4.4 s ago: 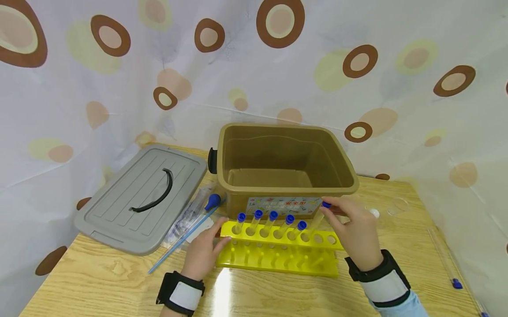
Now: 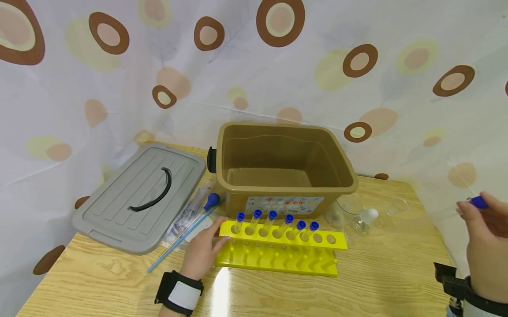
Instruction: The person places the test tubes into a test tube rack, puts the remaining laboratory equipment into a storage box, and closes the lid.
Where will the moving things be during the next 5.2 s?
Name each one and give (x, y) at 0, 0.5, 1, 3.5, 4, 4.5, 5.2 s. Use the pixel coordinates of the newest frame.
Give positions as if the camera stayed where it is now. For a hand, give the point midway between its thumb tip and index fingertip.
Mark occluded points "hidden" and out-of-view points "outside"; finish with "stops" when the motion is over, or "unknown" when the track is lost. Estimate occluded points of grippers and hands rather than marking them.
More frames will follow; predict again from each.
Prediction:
clear test tube with blue cap: (434, 207) (349, 218) (328, 229) (320, 238) stops
clear test tube with blue cap: hidden (465, 284) (465, 284) hidden hidden (476, 223) (365, 222)

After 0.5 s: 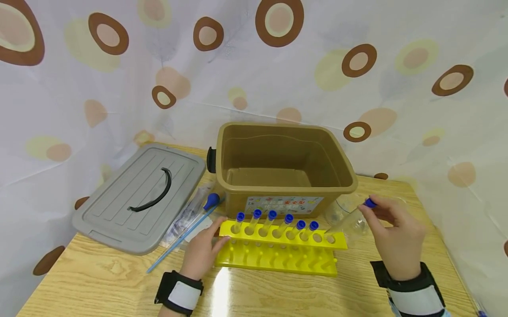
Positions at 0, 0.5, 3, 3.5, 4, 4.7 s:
clear test tube with blue cap: (348, 217) (327, 228) (320, 238) stops
clear test tube with blue cap: (464, 284) (464, 284) hidden hidden (475, 222) (365, 222)
right hand: (366, 201) (340, 213) unknown

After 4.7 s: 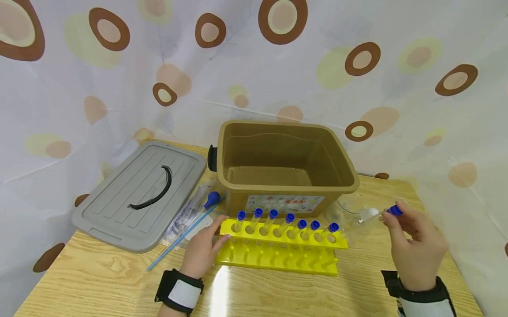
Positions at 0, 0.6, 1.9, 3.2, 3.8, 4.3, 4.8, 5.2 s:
clear test tube with blue cap: (367, 222) (341, 226) (332, 236) (344, 243) stops
yellow test tube rack: (279, 247) (279, 247) (279, 247) (279, 247) (285, 249) (289, 254) (288, 255) (289, 259)
left hand: (236, 224) (235, 224) (236, 224) (236, 224) (240, 228) (243, 234) (225, 207) (227, 165)
right hand: (390, 204) (355, 211) (346, 220) (364, 229) (277, 253) (271, 253) (270, 251) (266, 257)

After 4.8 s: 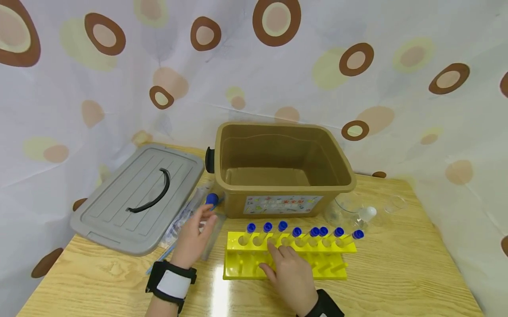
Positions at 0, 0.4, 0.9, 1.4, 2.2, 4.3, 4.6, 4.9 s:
yellow test tube rack: (287, 255) (288, 259) (290, 266) (291, 269) (361, 274) (405, 260) stops
brown plastic storage box: (281, 170) (281, 170) (280, 168) (280, 167) (278, 179) (275, 195) stops
large glass beaker: (344, 210) (344, 210) (344, 210) (344, 210) (344, 210) hidden (352, 186) (359, 180)
left hand: (224, 209) (225, 166) (228, 168) (226, 169) (221, 181) (208, 187) stops
right hand: (269, 251) (265, 257) (266, 262) (270, 264) (343, 271) (356, 196) (353, 179) (365, 176)

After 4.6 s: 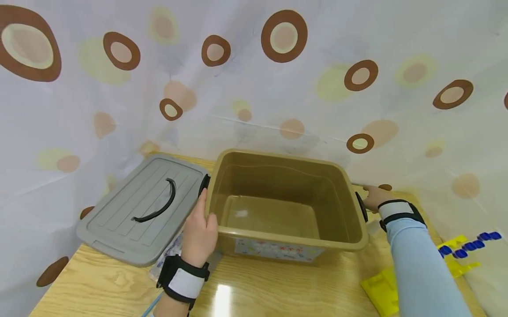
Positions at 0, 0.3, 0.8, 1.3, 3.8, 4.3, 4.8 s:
large glass beaker: (359, 199) (366, 193) (385, 164) (318, 165) (234, 196) stops
right hand: (360, 192) (372, 189) (396, 150) (323, 147) (358, 239) unknown

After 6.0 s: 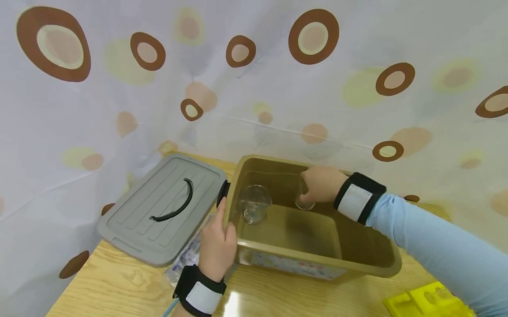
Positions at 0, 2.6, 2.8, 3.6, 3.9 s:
small glass beaker: (306, 198) (280, 209) stops

